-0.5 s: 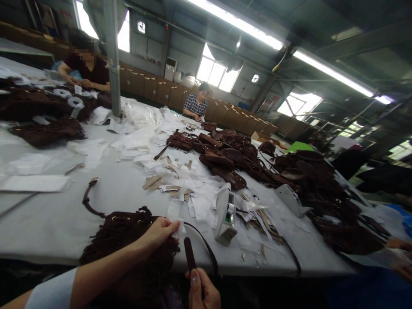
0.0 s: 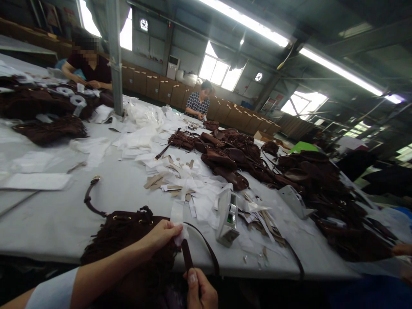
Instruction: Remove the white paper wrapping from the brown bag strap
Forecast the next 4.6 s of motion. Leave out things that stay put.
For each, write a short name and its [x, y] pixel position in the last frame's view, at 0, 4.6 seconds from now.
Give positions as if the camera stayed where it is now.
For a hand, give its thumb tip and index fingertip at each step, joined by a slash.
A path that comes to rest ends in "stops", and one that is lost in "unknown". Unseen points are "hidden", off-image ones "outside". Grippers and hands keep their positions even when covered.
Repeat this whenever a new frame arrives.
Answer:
translucent white paper sleeve: [179, 228] [62, 217]
left hand: [187, 223]/[181, 244] [62, 206]/[41, 225]

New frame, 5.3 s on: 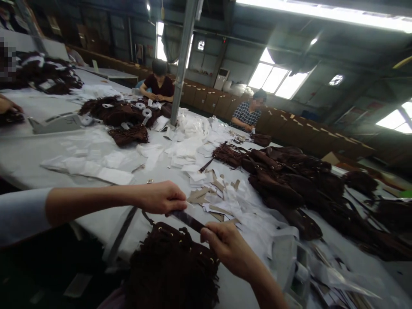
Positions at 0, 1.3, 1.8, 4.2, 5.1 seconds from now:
long brown bag strap: [192, 222] [205, 221] [181, 234] [185, 240] [205, 247]
translucent white paper sleeve: [132, 216] [173, 212] [173, 235] [131, 254] [154, 248]
left hand: [188, 210]/[172, 212] [195, 211]/[180, 219] [176, 230]/[157, 240] unknown
right hand: [201, 229]/[204, 247] [217, 228]/[228, 244] [189, 233]/[206, 246] [202, 232]/[214, 250] [212, 244]/[206, 261]

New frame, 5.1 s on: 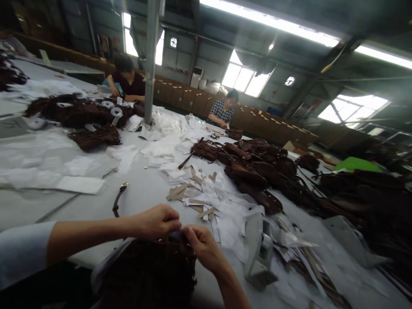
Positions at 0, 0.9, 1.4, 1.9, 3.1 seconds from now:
long brown bag strap: [179, 234] [190, 248] [192, 252] hidden [195, 248]
translucent white paper sleeve: [126, 245] [144, 239] [150, 242] hidden [165, 240]
left hand: [179, 223]/[167, 229] [188, 233]/[176, 236] [179, 249]/[173, 249] unknown
right hand: [185, 230]/[181, 247] [191, 257]/[192, 243] [192, 260]/[193, 246] unknown

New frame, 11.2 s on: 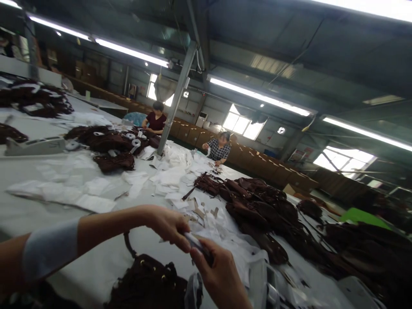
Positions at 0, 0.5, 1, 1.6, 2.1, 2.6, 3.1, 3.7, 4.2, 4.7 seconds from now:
long brown bag strap: [198, 246] [192, 236] [193, 227] [195, 239] [191, 238] [185, 235] [182, 237] [183, 244] [195, 240] [207, 228]
translucent white paper sleeve: [195, 243] [192, 236] [193, 225] [196, 239] [192, 237] [186, 235] [184, 235] [185, 243] [196, 237] [207, 223]
left hand: [189, 249]/[180, 249] [195, 216]/[182, 225] [185, 208]/[179, 218] [190, 226]/[190, 237] [189, 224]/[188, 236] [181, 216]/[178, 227] [182, 222]/[182, 216] [193, 226]/[192, 230] [199, 207]/[200, 216] [205, 198]/[204, 208]
right hand: [193, 249]/[191, 250] [180, 261]/[184, 243] [192, 237]/[191, 236] [186, 236]/[186, 228] [182, 235]/[184, 227] [183, 236]/[182, 235] [187, 239]/[184, 241] [185, 245]/[186, 245] [195, 243]/[195, 243] [209, 232]/[205, 240]

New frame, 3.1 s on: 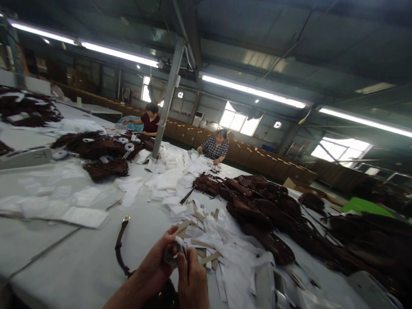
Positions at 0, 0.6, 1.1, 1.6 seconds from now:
long brown bag strap: [175, 251] [177, 260] [191, 253] [202, 240]
translucent white paper sleeve: [178, 248] [179, 259] [192, 250] [202, 234]
left hand: [176, 234]/[176, 226] [186, 238]/[186, 243] [193, 216]/[195, 225] [198, 205]/[199, 216]
right hand: [181, 253]/[178, 256] [180, 260]/[182, 258] [191, 256]/[191, 256] [204, 245]/[201, 254]

